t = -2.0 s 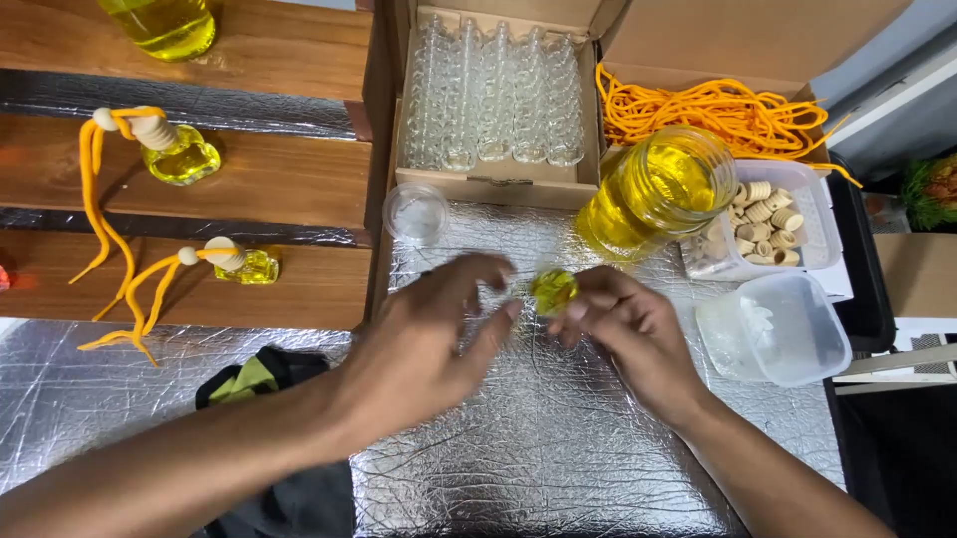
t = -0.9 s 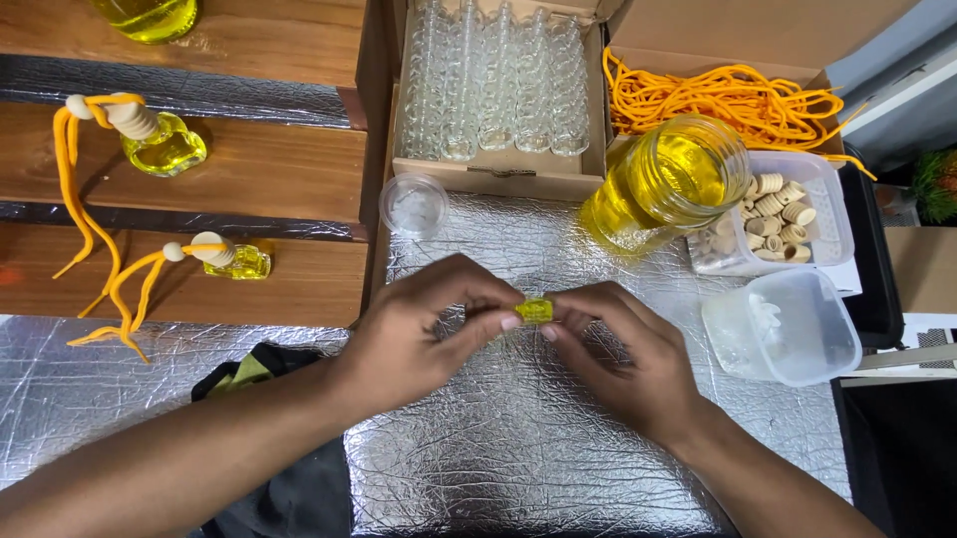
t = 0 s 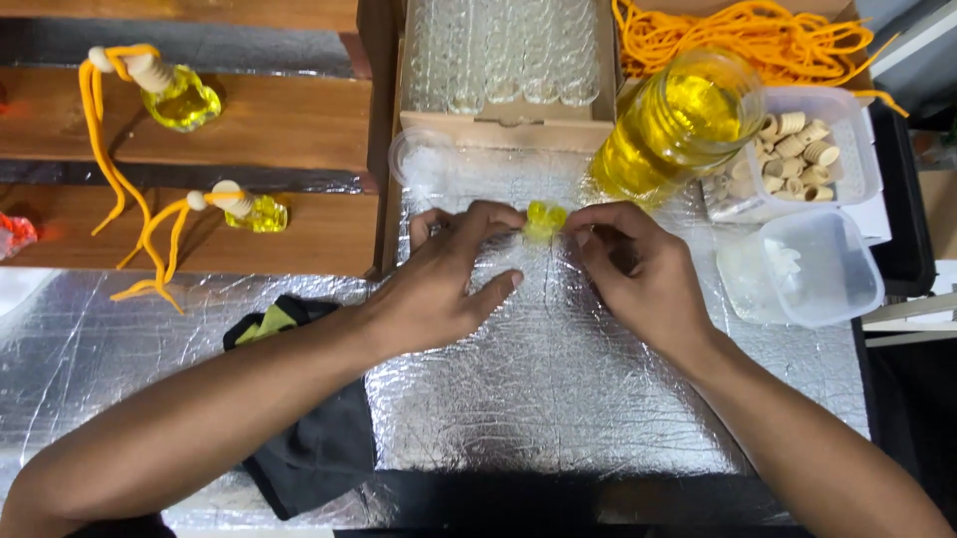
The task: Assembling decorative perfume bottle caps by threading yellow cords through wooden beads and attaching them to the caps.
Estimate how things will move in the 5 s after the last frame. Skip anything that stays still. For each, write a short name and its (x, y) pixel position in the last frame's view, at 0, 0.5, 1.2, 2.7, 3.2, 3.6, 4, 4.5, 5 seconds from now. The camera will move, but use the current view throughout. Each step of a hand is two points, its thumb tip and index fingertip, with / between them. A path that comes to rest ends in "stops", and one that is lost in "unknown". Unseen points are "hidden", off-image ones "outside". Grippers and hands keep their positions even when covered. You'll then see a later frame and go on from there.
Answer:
small square glass bottle of yellow perfume: (544, 221) (530, 203) stops
ribbed wooden bottle cap: hidden hidden hidden hidden hidden (822, 136) (584, 232) (577, 228) (605, 261)
left hand: (513, 279)/(523, 224) (501, 264)/(511, 219) (493, 244)/(509, 209) (691, 314)/(716, 309) (574, 354)/(569, 356) (599, 301)/(610, 295) (589, 236)/(595, 201) (587, 246)/(573, 225) (601, 289)/(606, 261)
right hand: (582, 238)/(568, 217) (571, 254)/(550, 214) (564, 241)/(552, 201) (841, 138)/(829, 125) (783, 174)/(760, 153) (843, 167)/(814, 142) (594, 241)/(574, 226) (595, 263)/(598, 247) (854, 10)/outside

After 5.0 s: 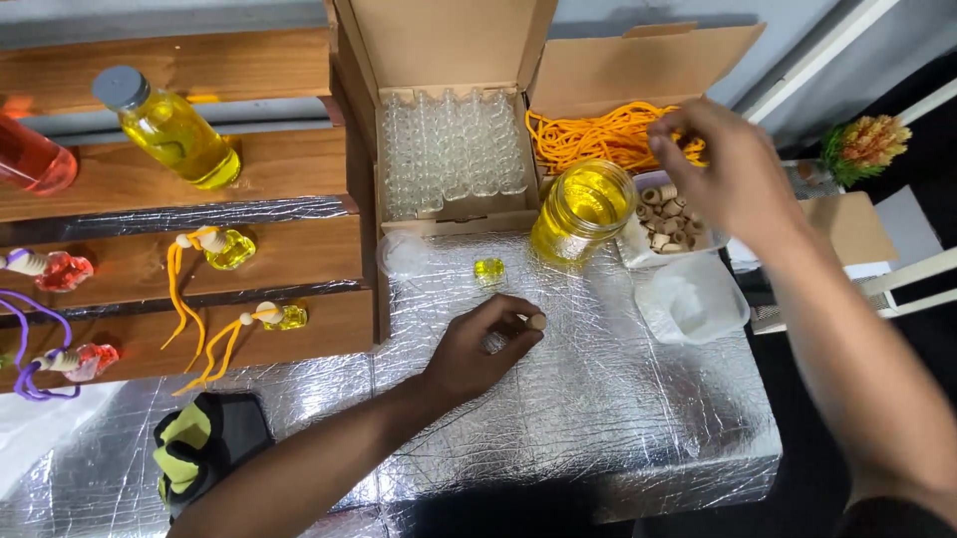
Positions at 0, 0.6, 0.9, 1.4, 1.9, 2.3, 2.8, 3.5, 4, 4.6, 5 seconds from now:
ribbed wooden bottle cap: (537, 320) (540, 332) (540, 329) (532, 316) (482, 283) (494, 284) (509, 293) (508, 291) (506, 297) (505, 294) (509, 302)
orange-yellow cord: hidden hidden (695, 61) (870, 135) (653, 352) (566, 379) (569, 380) (565, 385) (575, 369) stops
left hand: (537, 340)/(538, 319) (539, 343)/(548, 326) (540, 343)/(549, 324) (532, 331)/(537, 309) (482, 288)/(486, 275) (495, 295)/(503, 272) (509, 302)/(518, 284) (509, 304)/(510, 281) (515, 309)/(501, 280) (513, 307)/(501, 289) (514, 312)/(499, 298)
right hand: (658, 147)/(652, 135) (625, 121)/(621, 118) (705, 18)/(707, 27) (774, 139)/(747, 137) (514, 309)/(493, 291) (524, 303)/(533, 332) (520, 307)/(531, 329) (525, 303)/(532, 326) (526, 292)/(521, 285) (522, 298)/(511, 293) (520, 300)/(504, 298)

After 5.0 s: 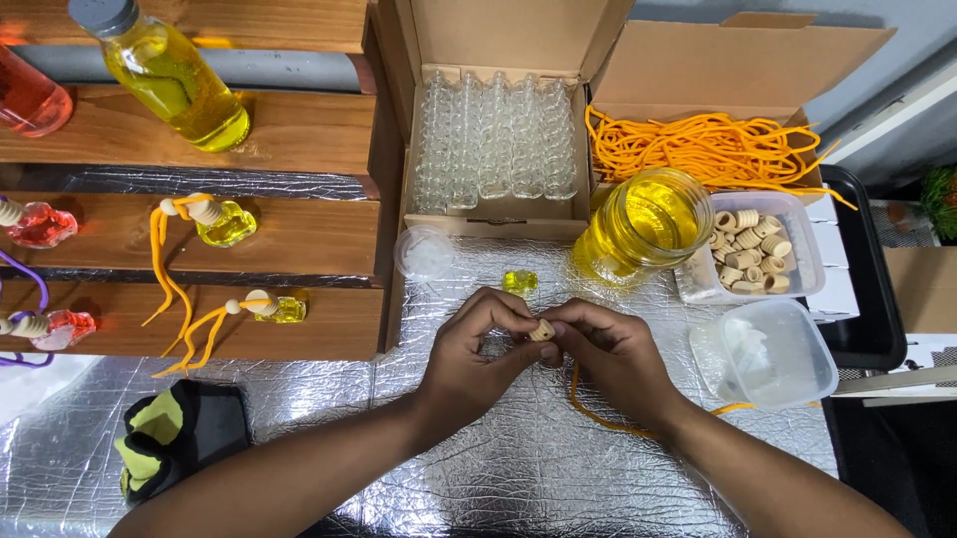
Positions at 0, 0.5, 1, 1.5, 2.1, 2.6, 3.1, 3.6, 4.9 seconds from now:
orange-yellow cord: (606, 423) (606, 416) (606, 418) (607, 422) (610, 428) (611, 425) (611, 424) (610, 423) (708, 407)
left hand: (547, 345)/(531, 326) (539, 332)/(541, 297) (542, 333)/(540, 303) (548, 340)/(546, 310) (545, 346)/(543, 325) (544, 344)/(547, 316) (550, 349)/(551, 323) (548, 347)/(548, 321) (544, 333)/(537, 302)
right hand: (555, 328)/(535, 324) (563, 323)/(554, 307) (566, 324)/(560, 316) (557, 324)/(546, 321) (557, 333)/(546, 334) (563, 334)/(551, 338) (557, 330)/(542, 332) (561, 328)/(545, 334) (561, 325)/(554, 308)

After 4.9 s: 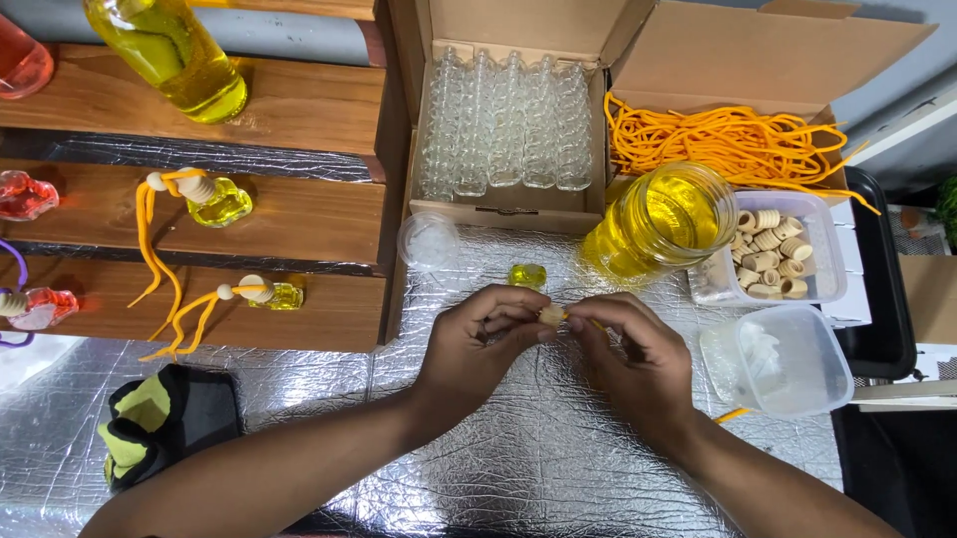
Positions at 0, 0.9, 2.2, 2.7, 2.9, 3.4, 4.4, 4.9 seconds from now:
ribbed wooden bottle cap: (552, 315) (554, 322) (567, 329) (605, 317) (603, 317) (601, 314) (558, 318) (561, 312)
orange-yellow cord: (727, 417) (726, 415) (590, 334) (628, 320) (624, 324) (585, 344) (564, 349) (569, 342)
left hand: (555, 331)/(549, 297) (537, 314)/(542, 314) (544, 324)/(545, 327) (569, 384)/(561, 386) (560, 359)/(570, 353) (567, 414)/(563, 430) (549, 315)/(554, 318) (549, 313)/(551, 322)
right hand: (573, 322)/(566, 306) (562, 339)/(562, 310) (568, 335)/(567, 312) (606, 320)/(607, 296) (600, 323)/(604, 302) (588, 333)/(599, 307) (561, 335)/(557, 303) (566, 318)/(557, 295)

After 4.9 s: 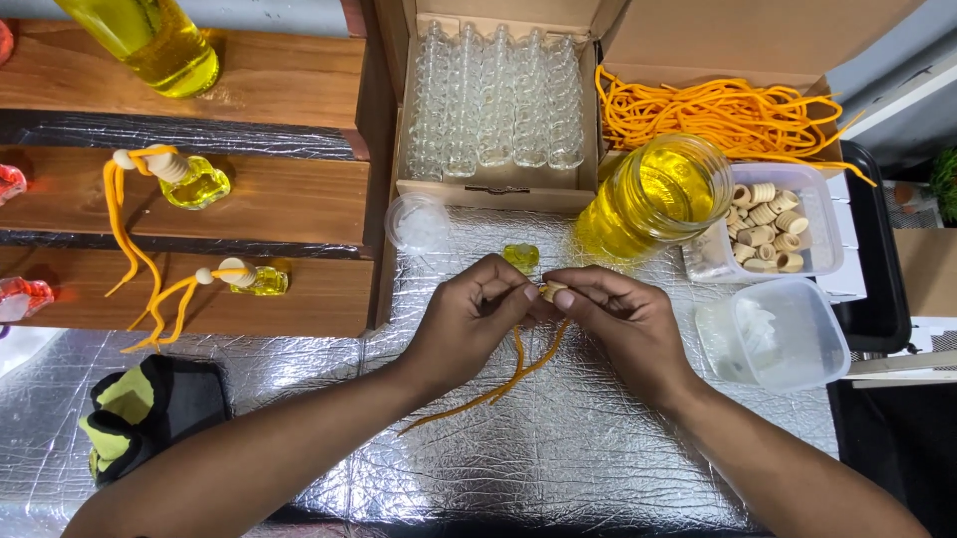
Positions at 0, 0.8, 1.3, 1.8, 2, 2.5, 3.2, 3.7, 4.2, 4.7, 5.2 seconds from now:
ribbed wooden bottle cap: (553, 293) (556, 294) (553, 323) (565, 304) (565, 302) (577, 288) (580, 275) (572, 281) (547, 314) (549, 304) (551, 301)
orange-yellow cord: (562, 323) (547, 289) (542, 321) (556, 311) (556, 308) (568, 296) (570, 285) (560, 282) (535, 317) (535, 310) (538, 303)
left hand: (541, 292)/(543, 302) (520, 300)/(522, 313) (540, 310)/(541, 323) (555, 336)/(554, 336) (557, 344)/(552, 346) (569, 381)/(571, 367) (550, 468)/(539, 474) (574, 413)/(549, 438) (527, 303)/(531, 304) (532, 305)/(538, 304) (531, 304)/(539, 301)
right hand: (559, 298)/(549, 276) (561, 297)/(552, 274) (558, 334)/(548, 308) (578, 306)/(562, 284) (577, 304)/(561, 281) (588, 290)/(574, 266) (587, 286)/(580, 260) (581, 287)/(569, 265) (553, 319)/(538, 296) (550, 314)/(543, 288) (550, 312)/(545, 286)

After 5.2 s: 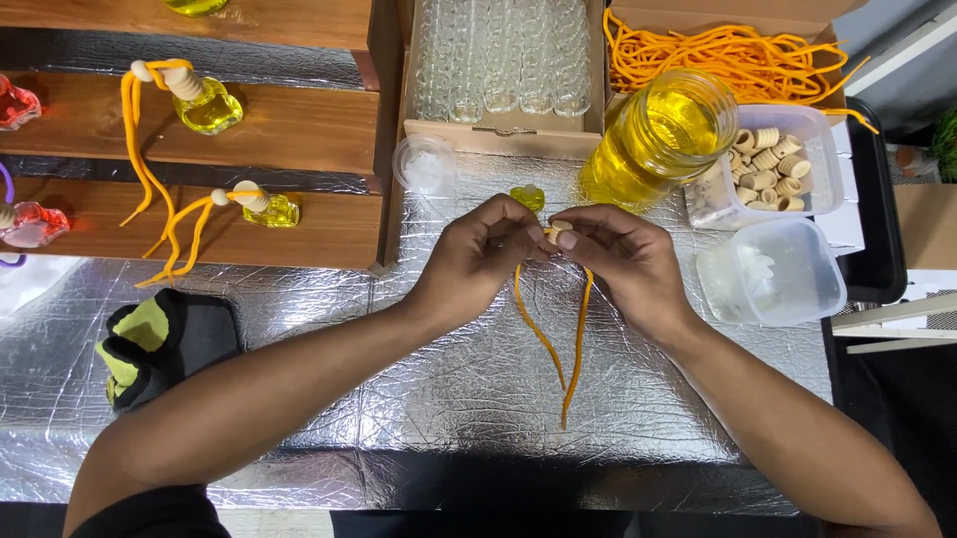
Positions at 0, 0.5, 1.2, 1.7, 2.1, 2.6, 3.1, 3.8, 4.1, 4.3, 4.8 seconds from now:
ribbed wooden bottle cap: (558, 232) (556, 262) (579, 215) (583, 210) (594, 198) (576, 218) (556, 244) (554, 256) (552, 268) (554, 257) (565, 233)
orange-yellow cord: (546, 233) (545, 266) (570, 224) (574, 220) (585, 208) (563, 217) (539, 249) (539, 256) (538, 269) (542, 263) (559, 250)
left hand: (539, 232)/(546, 230) (552, 246)/(562, 232) (572, 292)/(584, 273) (574, 330)/(584, 319) (580, 378)/(586, 371) (548, 252)/(558, 264) (545, 233)/(545, 237) (545, 222)/(551, 221) (544, 227)/(554, 245) (546, 232)/(544, 247) (561, 253)/(552, 253)
right hand: (557, 242)/(552, 218) (563, 262)/(552, 235) (589, 217)/(583, 196) (592, 207)/(584, 202) (604, 196)/(595, 189) (579, 217)/(571, 204) (549, 246)/(542, 228) (560, 255)/(544, 228) (559, 270)/(543, 242) (567, 259)/(551, 232) (576, 239)/(559, 216)

